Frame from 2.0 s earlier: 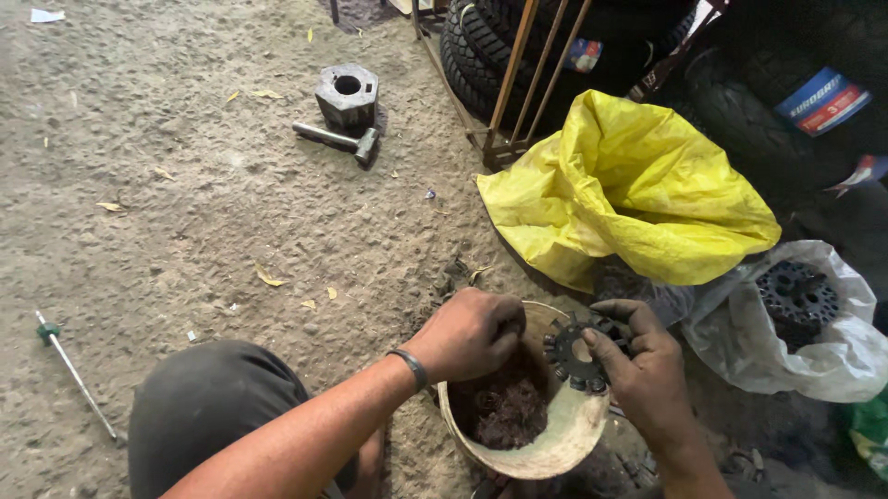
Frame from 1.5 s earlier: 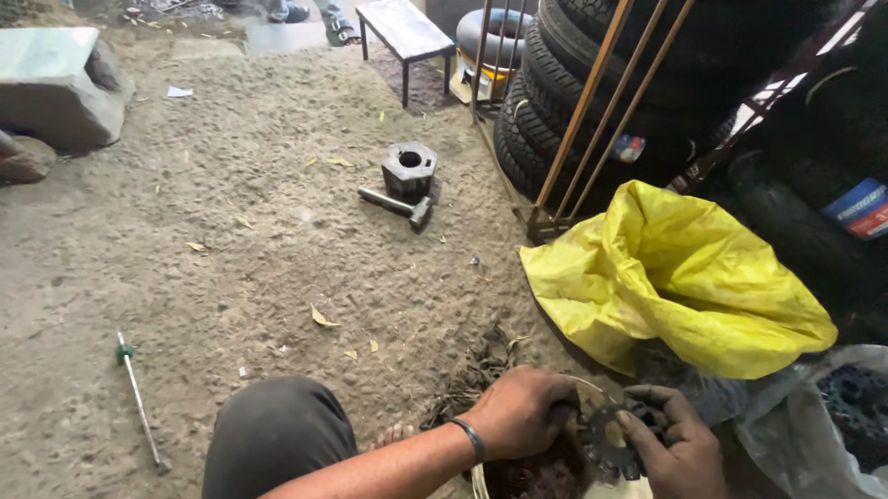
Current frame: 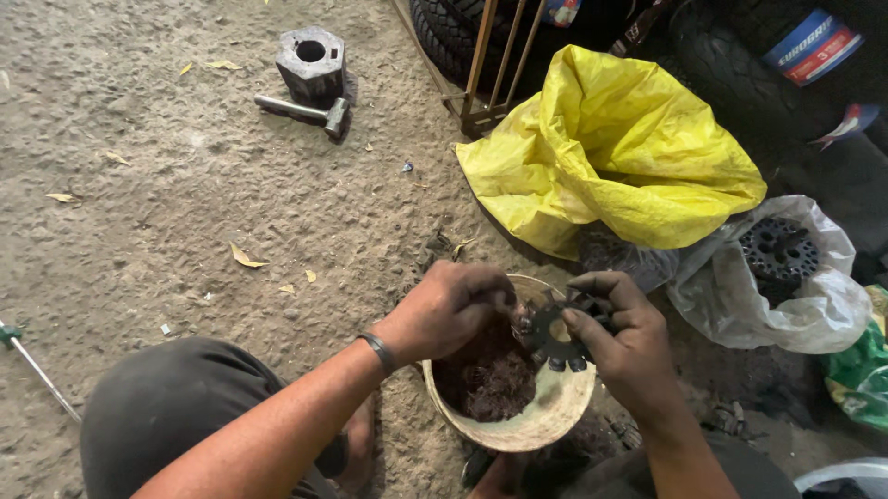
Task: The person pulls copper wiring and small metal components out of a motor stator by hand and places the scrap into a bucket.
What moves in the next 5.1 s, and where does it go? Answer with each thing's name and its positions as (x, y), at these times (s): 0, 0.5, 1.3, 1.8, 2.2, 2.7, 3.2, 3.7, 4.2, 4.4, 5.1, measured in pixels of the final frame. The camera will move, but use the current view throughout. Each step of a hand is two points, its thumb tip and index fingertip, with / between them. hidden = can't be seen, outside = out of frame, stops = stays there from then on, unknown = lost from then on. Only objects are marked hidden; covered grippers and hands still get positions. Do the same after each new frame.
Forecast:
left hand: (492, 305)/(506, 298) (473, 319)/(491, 310) (470, 350)/(496, 348) (500, 300)/(503, 296) (494, 303)/(507, 297) (478, 349)/(496, 351) (500, 303)/(508, 304) (491, 296)/(497, 292) (512, 333)/(528, 317) (500, 301)/(506, 302) (503, 331)/(510, 323)
right hand: (566, 313)/(571, 287) (581, 301)/(588, 279) (578, 299)/(585, 277) (561, 313)/(567, 289) (571, 306)/(578, 283) (571, 306)/(579, 283) (564, 306)/(570, 284) (569, 303)/(575, 281) (570, 303)/(579, 281) (569, 304)/(578, 280) (563, 306)/(572, 285)

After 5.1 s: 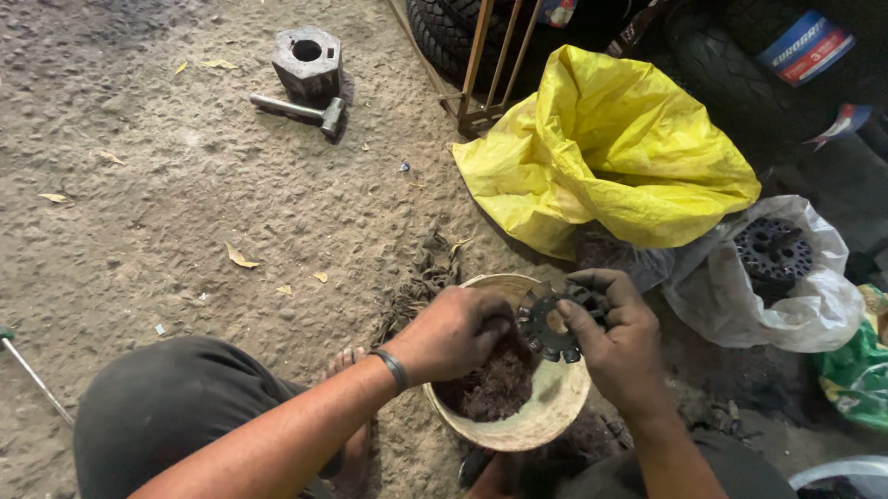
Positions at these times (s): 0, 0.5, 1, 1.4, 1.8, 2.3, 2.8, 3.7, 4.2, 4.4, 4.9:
left hand: (501, 331)/(508, 323) (493, 340)/(517, 324) (473, 292)/(491, 290) (514, 328)/(528, 311) (493, 338)/(500, 334) (500, 317)/(503, 318) (514, 333)/(531, 311) (500, 321)/(509, 321) (513, 322)/(526, 296) (514, 307)/(509, 300) (508, 328)/(520, 295)
right hand: (561, 306)/(571, 286) (574, 304)/(583, 281) (573, 309)/(578, 290) (570, 305)/(577, 283) (580, 298)/(587, 279) (568, 309)/(576, 285) (574, 306)/(582, 280) (567, 307)/(574, 281) (576, 301)/(585, 277) (573, 303)/(580, 279) (570, 306)/(578, 280)

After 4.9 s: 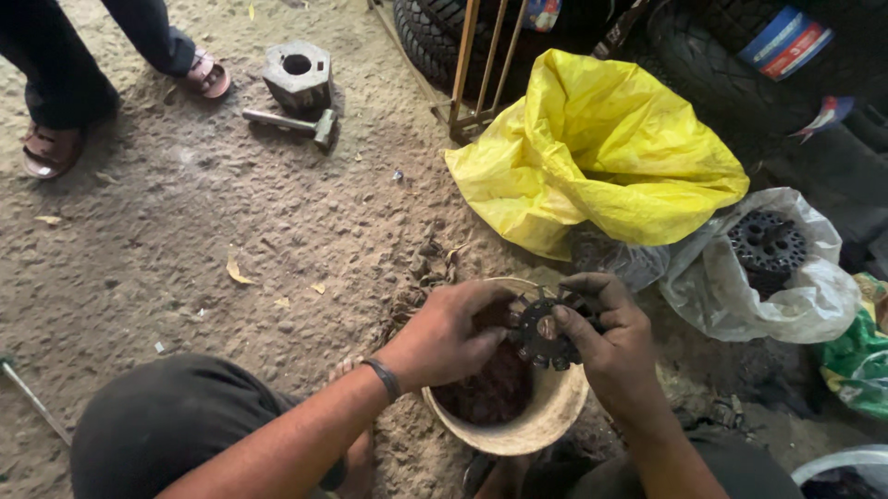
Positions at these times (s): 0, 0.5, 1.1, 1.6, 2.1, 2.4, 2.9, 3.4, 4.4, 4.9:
left hand: (497, 335)/(508, 302) (480, 323)/(486, 316) (475, 307)/(487, 305) (499, 325)/(492, 325) (498, 331)/(513, 312) (479, 295)/(482, 293) (511, 329)/(518, 313) (489, 344)/(511, 320) (489, 312)/(494, 311) (475, 298)/(487, 292)

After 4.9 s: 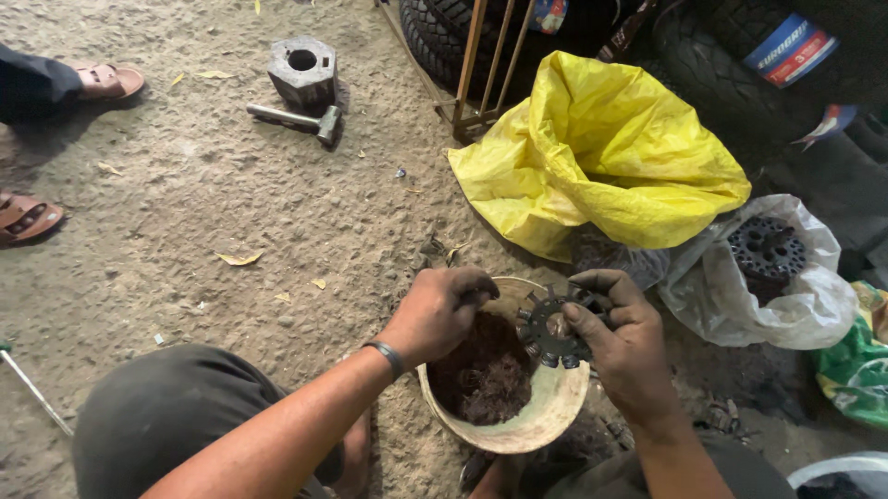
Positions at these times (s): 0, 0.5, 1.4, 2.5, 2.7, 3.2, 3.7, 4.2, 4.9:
left hand: (479, 297)/(491, 291) (509, 325)/(523, 314) (474, 297)/(486, 295) (491, 339)/(512, 328) (514, 347)/(528, 317) (499, 317)/(507, 310) (510, 333)/(516, 321) (488, 334)/(506, 335) (484, 303)/(503, 292)

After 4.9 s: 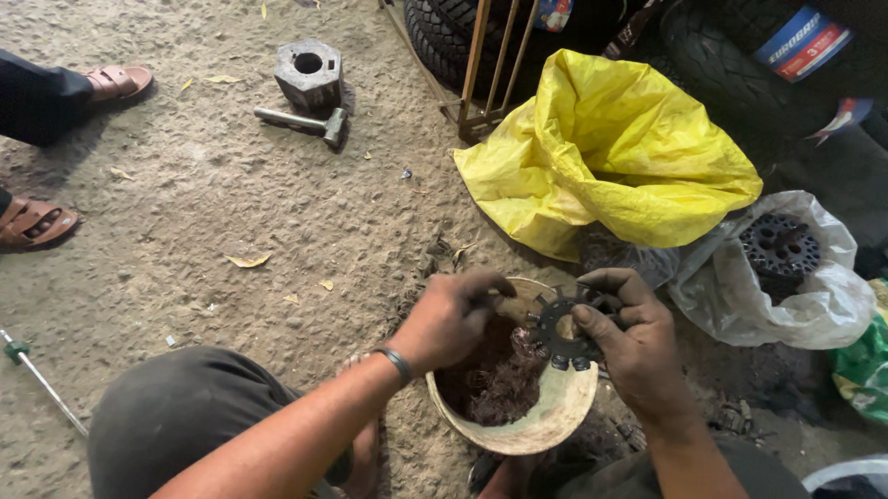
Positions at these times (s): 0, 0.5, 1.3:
left hand: (490, 304)/(509, 293) (503, 343)/(529, 320) (477, 320)/(492, 314)
right hand: (577, 312)/(582, 287) (571, 310)/(579, 287) (560, 319)/(563, 299)

